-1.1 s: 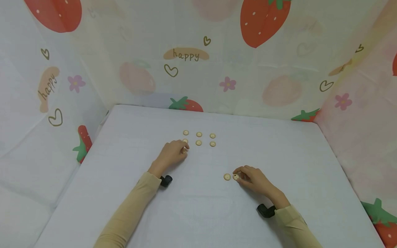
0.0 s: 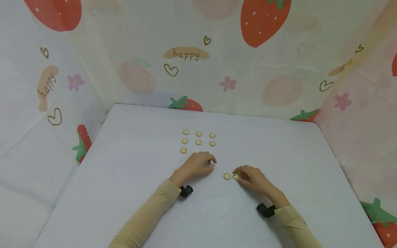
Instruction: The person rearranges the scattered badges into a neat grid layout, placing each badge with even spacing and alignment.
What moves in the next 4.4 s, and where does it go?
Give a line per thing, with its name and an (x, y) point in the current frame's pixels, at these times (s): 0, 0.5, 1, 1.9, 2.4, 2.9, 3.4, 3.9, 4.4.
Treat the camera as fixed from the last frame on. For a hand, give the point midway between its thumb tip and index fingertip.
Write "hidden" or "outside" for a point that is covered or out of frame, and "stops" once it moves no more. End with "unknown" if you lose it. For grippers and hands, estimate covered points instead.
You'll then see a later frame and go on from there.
round gold badge: (226, 176) (226, 176) (227, 177) (222, 173) (212, 165) (203, 158) (198, 153) stops
left hand: (211, 163) (221, 172) (223, 173) (218, 169) (209, 162) (200, 156) (196, 151) stops

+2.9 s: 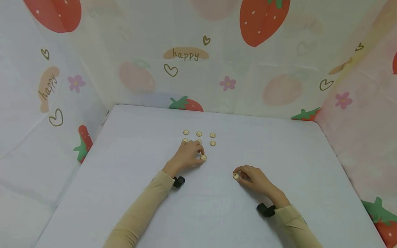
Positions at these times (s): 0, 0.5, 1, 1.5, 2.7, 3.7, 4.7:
round gold badge: (203, 158) (198, 153) stops
round gold badge: (236, 176) (236, 176) (236, 176) (235, 175) (230, 173) (217, 159) (213, 154)
right hand: (231, 173) (231, 173) (231, 173) (230, 172) (226, 170) (214, 155) (209, 151)

